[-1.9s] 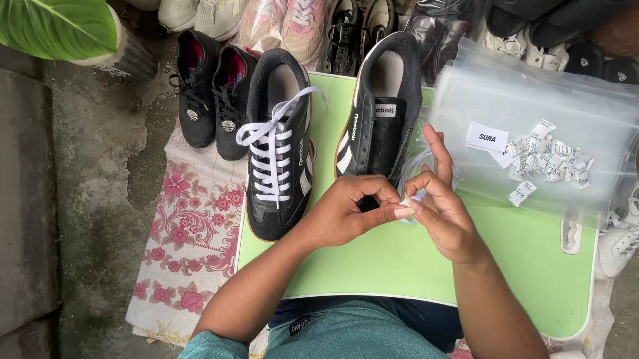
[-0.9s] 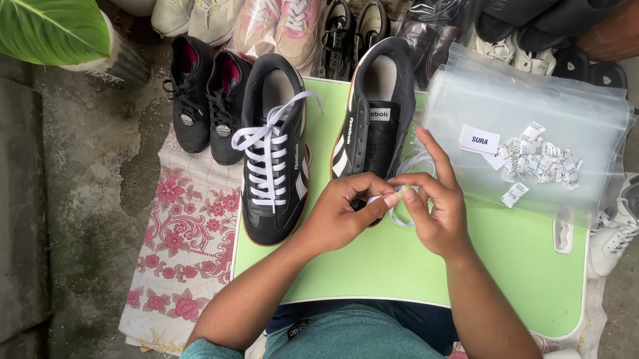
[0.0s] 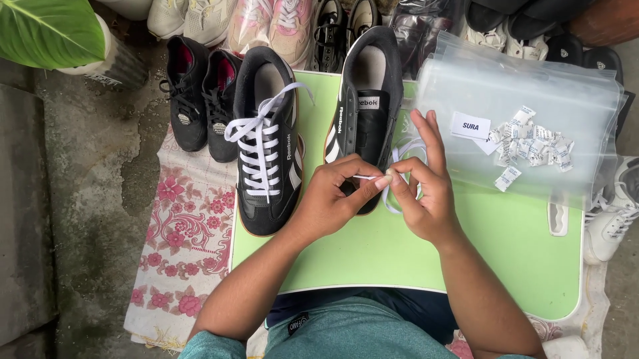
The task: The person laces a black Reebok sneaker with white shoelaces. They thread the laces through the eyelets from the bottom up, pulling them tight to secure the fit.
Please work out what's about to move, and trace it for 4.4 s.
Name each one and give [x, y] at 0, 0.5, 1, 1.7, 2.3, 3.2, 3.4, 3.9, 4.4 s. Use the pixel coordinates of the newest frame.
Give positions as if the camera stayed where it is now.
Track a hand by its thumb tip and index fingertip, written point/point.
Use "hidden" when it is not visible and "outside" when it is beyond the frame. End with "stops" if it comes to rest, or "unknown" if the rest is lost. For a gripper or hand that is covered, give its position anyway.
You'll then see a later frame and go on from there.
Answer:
loose white shoelace: [397, 177] [398, 180] [383, 190] [382, 191] [381, 193] [399, 181] [402, 181] [388, 185] [387, 182]
left hand: [386, 180]/[385, 181] [379, 173]/[371, 177] [379, 184]/[376, 187] [380, 200]/[386, 178] [365, 178]/[354, 196] [353, 165]/[341, 157] [350, 161]/[346, 143] [376, 179]/[368, 186] [387, 186]/[381, 182]
right hand: [394, 172]/[386, 177] [409, 176]/[409, 192] [386, 188]/[382, 200] [381, 196]/[379, 202] [395, 195]/[389, 207] [417, 181]/[412, 196] [422, 181]/[419, 197] [390, 187]/[387, 199] [390, 184]/[383, 194]

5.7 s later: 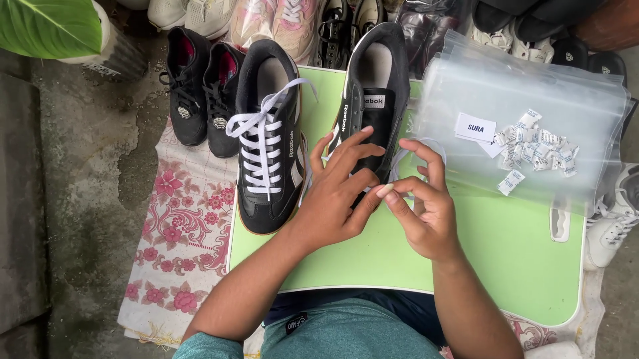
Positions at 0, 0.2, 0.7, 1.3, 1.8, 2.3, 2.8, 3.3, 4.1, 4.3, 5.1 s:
loose white shoelace: [391, 179] [390, 185] [389, 186] [400, 179] [394, 187] [395, 179] [392, 209] [394, 202] [403, 197] [403, 201] [383, 206]
left hand: [389, 188]/[374, 192] [380, 174]/[367, 184] [391, 191]/[380, 174] [368, 173]/[361, 169] [392, 194]/[380, 205] [369, 185]/[376, 187] [385, 236]/[391, 238] [395, 236]/[383, 250] [369, 191]/[359, 213] [368, 191]/[358, 211] [385, 195]/[374, 215]
right hand: [386, 192]/[380, 194] [400, 188]/[399, 198] [391, 193]/[387, 196] [443, 179]/[436, 191] [403, 196]/[402, 207] [430, 199]/[423, 208] [389, 236]/[378, 239] [401, 236]/[396, 246] [532, 199]/[529, 213] [499, 199]/[475, 209] [387, 212]/[385, 201]

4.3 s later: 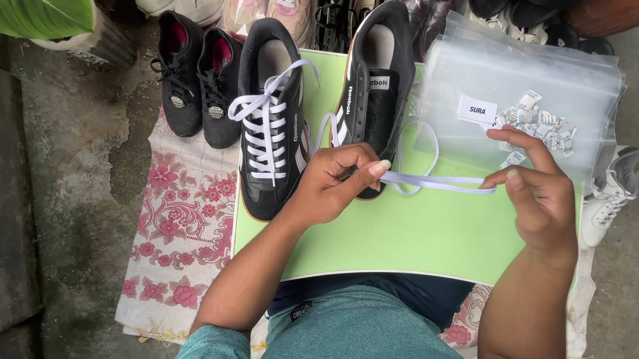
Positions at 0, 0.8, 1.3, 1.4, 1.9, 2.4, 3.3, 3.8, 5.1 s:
loose white shoelace: [414, 181] [395, 185] [444, 174] [444, 175] [399, 192] [407, 187] [481, 201] [421, 186] [452, 165]
left hand: [382, 169]/[371, 190] [399, 173]/[387, 194] [376, 161]/[359, 186] [374, 159]/[358, 184] [394, 186]/[381, 199] [388, 174]/[369, 200] [424, 221]/[416, 234] [399, 186]/[387, 205] [386, 156]/[378, 178]
right hand: [511, 175]/[484, 188] [398, 192]/[396, 181] [539, 173]/[550, 170] [540, 176]/[552, 171] [404, 186]/[389, 176] [437, 177]/[436, 201] [594, 163]/[580, 185] [420, 174]/[396, 176] [508, 135]/[504, 162]

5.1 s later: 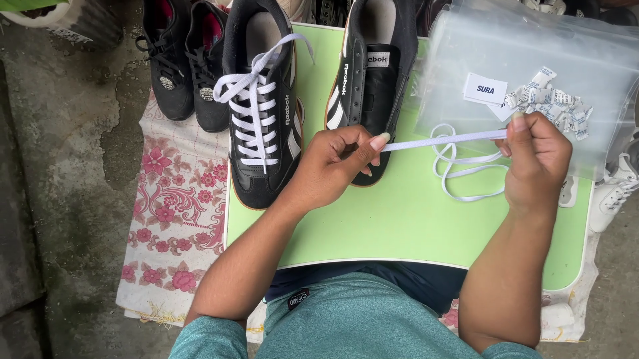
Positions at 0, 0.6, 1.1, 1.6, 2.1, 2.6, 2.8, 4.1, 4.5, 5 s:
loose white shoelace: [454, 150] [417, 157] [407, 156] [402, 158] [408, 156] [405, 157] [406, 157] [430, 162] [420, 163] [418, 168]
left hand: [382, 141]/[373, 165] [390, 151]/[385, 171] [389, 154]/[385, 170] [386, 156]/[382, 171] [385, 154]/[383, 170] [385, 152]/[382, 168] [384, 150]/[381, 166] [388, 169]/[385, 177] [392, 179]/[388, 178] [388, 166]/[385, 166]
right hand: [517, 117]/[512, 146] [396, 157]/[396, 156] [406, 157]/[409, 166] [408, 160]/[407, 163] [420, 151]/[420, 161] [415, 154]/[414, 162] [407, 156]/[401, 153] [396, 168]/[388, 160] [411, 178]/[408, 173] [425, 173]/[425, 170]

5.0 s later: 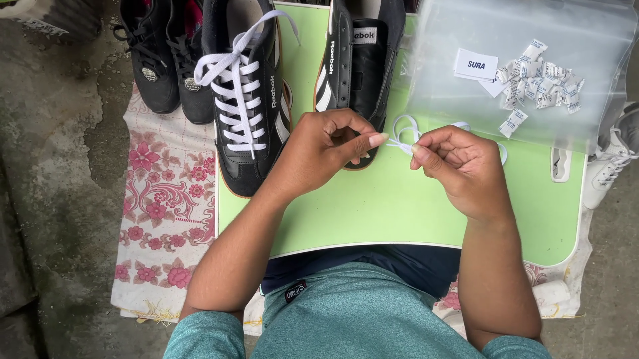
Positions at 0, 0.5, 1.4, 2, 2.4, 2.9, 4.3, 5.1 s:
loose white shoelace: [409, 145] [410, 142] [430, 143] [441, 158] [434, 156] [418, 163] [437, 151] [432, 156]
left hand: [378, 143]/[376, 143] [392, 152]/[389, 145] [379, 122]/[378, 128] [352, 130]/[351, 122] [351, 140]/[341, 123] [340, 126]/[334, 117] [337, 110]/[330, 110] [339, 127]/[339, 114]
right hand: [417, 150]/[417, 147] [407, 149]/[409, 147] [401, 161]/[399, 164] [378, 180]/[379, 185] [367, 183]/[376, 174] [391, 157]/[398, 143] [381, 110]/[351, 101] [358, 110]/[354, 107]

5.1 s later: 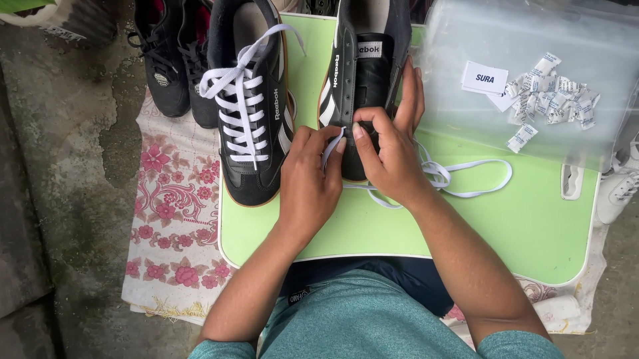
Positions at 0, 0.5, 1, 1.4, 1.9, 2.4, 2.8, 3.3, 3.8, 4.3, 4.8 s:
left hand: [339, 144]/[340, 130] [335, 127]/[334, 135] [331, 123]/[337, 129] [331, 125]/[335, 132] [336, 125]/[338, 132] [354, 139]/[340, 128] [352, 135]/[339, 130] [340, 130]/[337, 135] [341, 122]/[338, 133] [348, 131]/[364, 111] [366, 128]/[359, 126]
right hand: [359, 126]/[356, 122] [357, 126]/[356, 125] [361, 121]/[363, 126] [360, 122]/[360, 119] [359, 122]/[353, 119] [362, 120]/[362, 125] [368, 115]/[371, 120] [380, 120]/[378, 124] [395, 119]/[386, 124] [366, 123]/[371, 121] [378, 120]/[385, 124]

